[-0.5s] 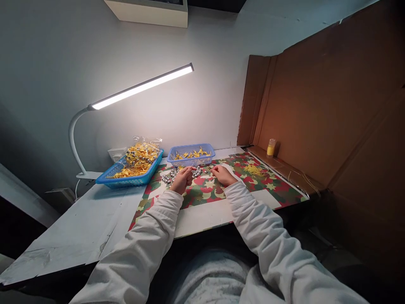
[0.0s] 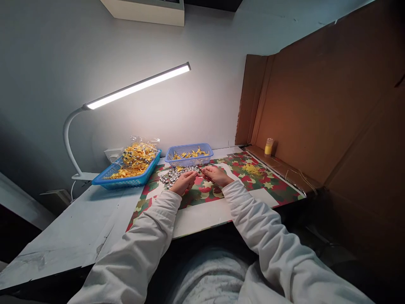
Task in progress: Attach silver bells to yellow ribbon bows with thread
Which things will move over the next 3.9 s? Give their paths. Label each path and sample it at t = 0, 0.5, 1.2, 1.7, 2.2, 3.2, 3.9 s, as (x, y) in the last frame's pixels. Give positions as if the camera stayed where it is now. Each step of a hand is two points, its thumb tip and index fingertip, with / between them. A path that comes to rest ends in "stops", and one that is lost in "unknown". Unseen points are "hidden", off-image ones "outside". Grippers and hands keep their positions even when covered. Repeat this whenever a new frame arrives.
left hand: (198, 172)/(198, 177) (198, 173)/(199, 178) (187, 163)/(188, 167) (195, 167)/(195, 174) (201, 173)/(201, 180) (185, 176)/(184, 171) (186, 171)/(184, 168)
right hand: (199, 168)/(203, 176) (200, 169)/(204, 175) (195, 176)/(196, 180) (191, 179)/(186, 182) (204, 164)/(206, 165) (200, 165)/(202, 168) (197, 170)/(198, 172)

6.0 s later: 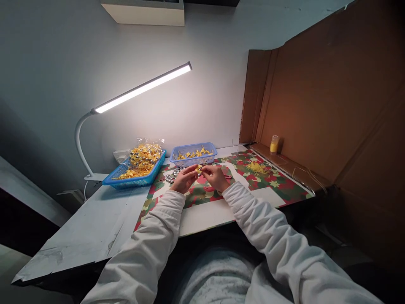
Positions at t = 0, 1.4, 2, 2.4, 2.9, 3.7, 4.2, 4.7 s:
yellow ribbon bow: (199, 170) (198, 171) (200, 171) (200, 169) (200, 171) (203, 180) (213, 177) hidden
left hand: (197, 171)/(196, 166) (198, 173)/(196, 166) (199, 175)/(198, 168) (200, 174)/(199, 167) (202, 175)/(200, 168) (205, 183)/(204, 176) (190, 177)/(190, 172) (196, 174)/(196, 175)
right hand: (201, 172)/(199, 174) (201, 174)/(199, 176) (201, 175)/(199, 178) (201, 173)/(199, 174) (204, 169)/(202, 167) (221, 153)/(220, 154) (210, 161)/(211, 160) (205, 174)/(206, 176)

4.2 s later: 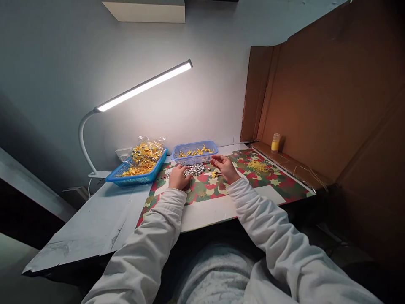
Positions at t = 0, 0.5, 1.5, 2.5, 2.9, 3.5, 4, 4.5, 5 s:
yellow ribbon bow: (214, 175) hidden hidden (212, 180) (211, 181) (199, 170) (205, 170) stops
left hand: (191, 175)/(191, 170) (197, 172)/(197, 173) (202, 169)/(201, 170) (211, 184)/(210, 179) (212, 183)/(212, 180) (202, 173)/(197, 169) (203, 171)/(201, 169) stops
right hand: (211, 159)/(212, 158) (206, 172)/(206, 174) (201, 172)/(204, 174) (205, 161)/(204, 162) (212, 156)/(210, 156) (214, 158)/(215, 158) (208, 166)/(209, 170) (206, 167)/(206, 171) (208, 171)/(211, 175)

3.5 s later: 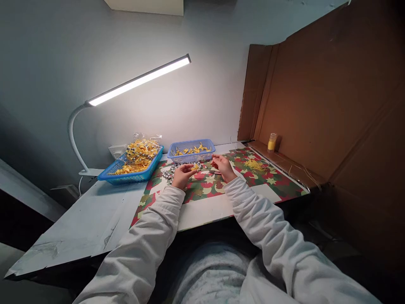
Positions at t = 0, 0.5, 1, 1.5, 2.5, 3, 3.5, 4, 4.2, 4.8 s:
yellow ribbon bow: (196, 168) (202, 168) (200, 169) (200, 169) (201, 170) (199, 168) (201, 172) (204, 178) (203, 175) (200, 173)
left hand: (199, 171)/(194, 167) (200, 170)/(198, 168) (202, 170)/(199, 169) (202, 171)/(197, 171) (204, 173)/(197, 173) (202, 170)/(195, 170) (204, 174)/(199, 175) (203, 179)/(201, 179) (205, 177)/(201, 175) (200, 172)/(198, 173)
right hand: (211, 156)/(212, 157) (205, 164)/(206, 169) (203, 166)/(203, 169) (205, 169)/(208, 174) (203, 169)/(208, 175) (199, 169)/(203, 170) (200, 169)/(202, 172) (220, 148)/(222, 152) (216, 151)/(218, 154) (202, 171)/(201, 172)

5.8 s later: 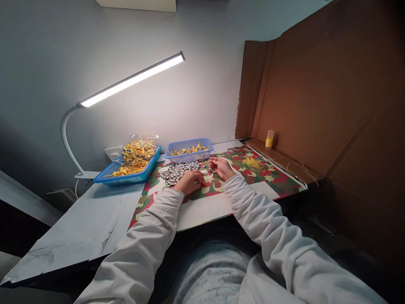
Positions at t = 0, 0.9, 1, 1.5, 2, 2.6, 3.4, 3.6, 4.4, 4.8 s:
yellow ribbon bow: (200, 176) (207, 183) (208, 184) (204, 187) stops
left hand: (200, 185)/(205, 184) (203, 189)/(204, 193) (203, 189)/(204, 193) (173, 185)/(172, 184) (171, 183)/(169, 186) (181, 180)/(179, 183) (195, 172)/(188, 172) (192, 172)/(190, 170) (186, 170)/(186, 173) (187, 170)/(187, 172)
right hand: (211, 161)/(211, 159) (193, 160)/(197, 160) (193, 160)/(197, 161) (202, 161)/(202, 162) (205, 166)/(204, 167) (205, 167)/(203, 168) (202, 167)/(202, 169) (204, 167)/(204, 169) (204, 168)/(203, 173) (200, 169)/(199, 173)

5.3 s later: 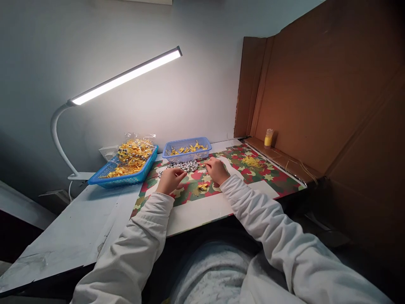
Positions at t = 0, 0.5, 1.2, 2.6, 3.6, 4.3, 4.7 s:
left hand: (187, 173)/(185, 178) (191, 173)/(187, 177) (195, 171)/(194, 171) (191, 170)/(191, 168) (191, 173)/(192, 172) (193, 173)/(194, 175) (193, 174)/(193, 176)
right hand: (206, 164)/(202, 167) (203, 168)/(199, 168) (196, 168)/(198, 167) (190, 170)/(192, 168) (192, 170)/(192, 172) (194, 171)/(194, 174) (193, 173)/(194, 175)

